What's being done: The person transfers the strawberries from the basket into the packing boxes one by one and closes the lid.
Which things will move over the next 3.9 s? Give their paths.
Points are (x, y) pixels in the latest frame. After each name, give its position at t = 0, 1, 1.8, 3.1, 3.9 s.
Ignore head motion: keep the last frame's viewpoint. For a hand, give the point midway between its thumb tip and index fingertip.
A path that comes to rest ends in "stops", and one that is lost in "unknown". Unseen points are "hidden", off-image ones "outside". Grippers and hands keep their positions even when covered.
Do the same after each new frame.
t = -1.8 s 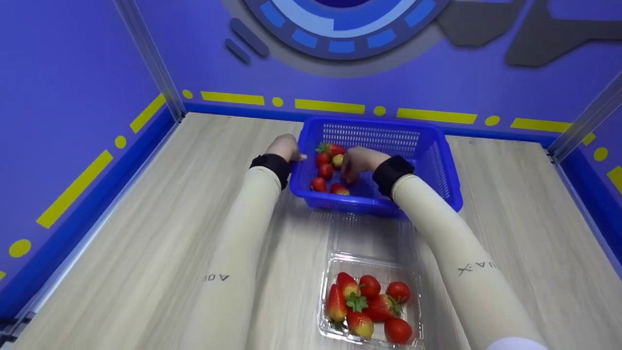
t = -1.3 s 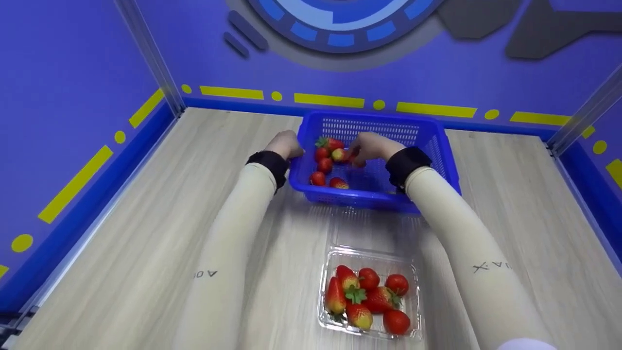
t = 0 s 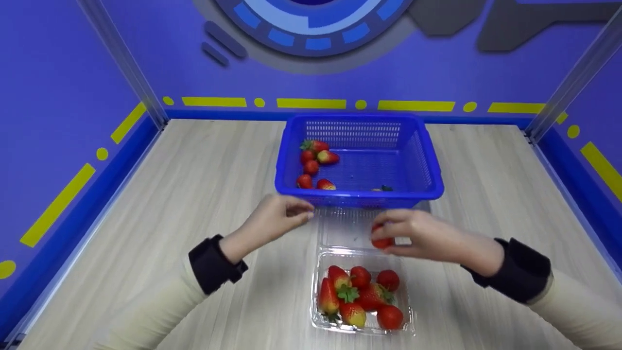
small red strawberry: (383, 238) hidden (365, 280) stops
left hand: (316, 218) (324, 273) (325, 274) (320, 262) unknown
right hand: (379, 251) (370, 289) stops

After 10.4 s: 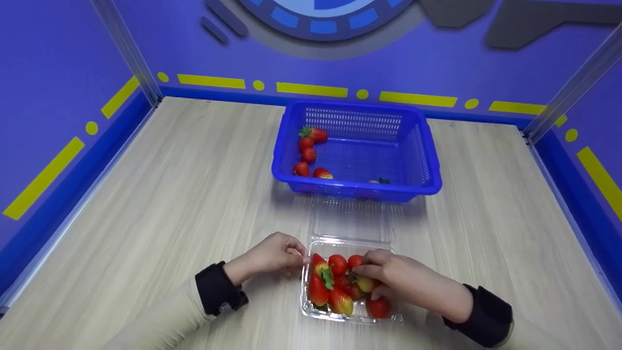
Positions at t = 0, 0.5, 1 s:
left hand: (311, 264) (289, 160) (285, 149)
right hand: (365, 289) (380, 182) (380, 138)

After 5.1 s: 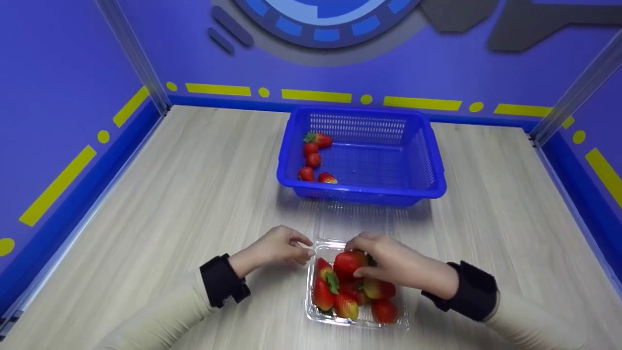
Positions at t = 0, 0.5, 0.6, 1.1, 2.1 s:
large red strawberry with yellow shoulder: (351, 263) (346, 269) (346, 269) (347, 276) (349, 276)
right hand: (353, 267) (347, 273) (348, 274) (348, 280) unknown

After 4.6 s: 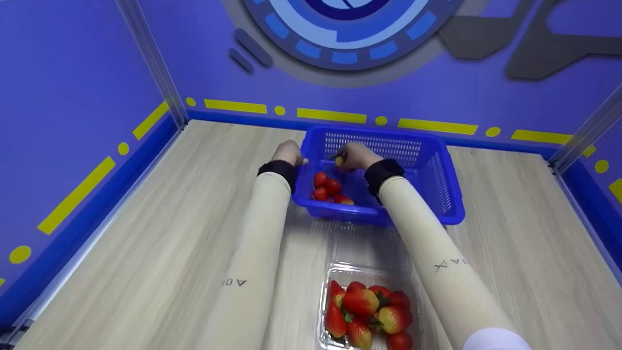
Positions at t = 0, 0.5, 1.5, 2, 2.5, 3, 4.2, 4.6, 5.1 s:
strawberry with broad green leaves: (341, 160) (368, 134) (396, 258) (391, 291) (387, 293) (388, 297) (391, 299) stops
left hand: (307, 164) (319, 156) (341, 233) (332, 271) (335, 278) (334, 280) (328, 278) (316, 234) unknown
right hand: (344, 168) (367, 142) (390, 261) (388, 294) (389, 296) (389, 299) (393, 301) (395, 276) unknown

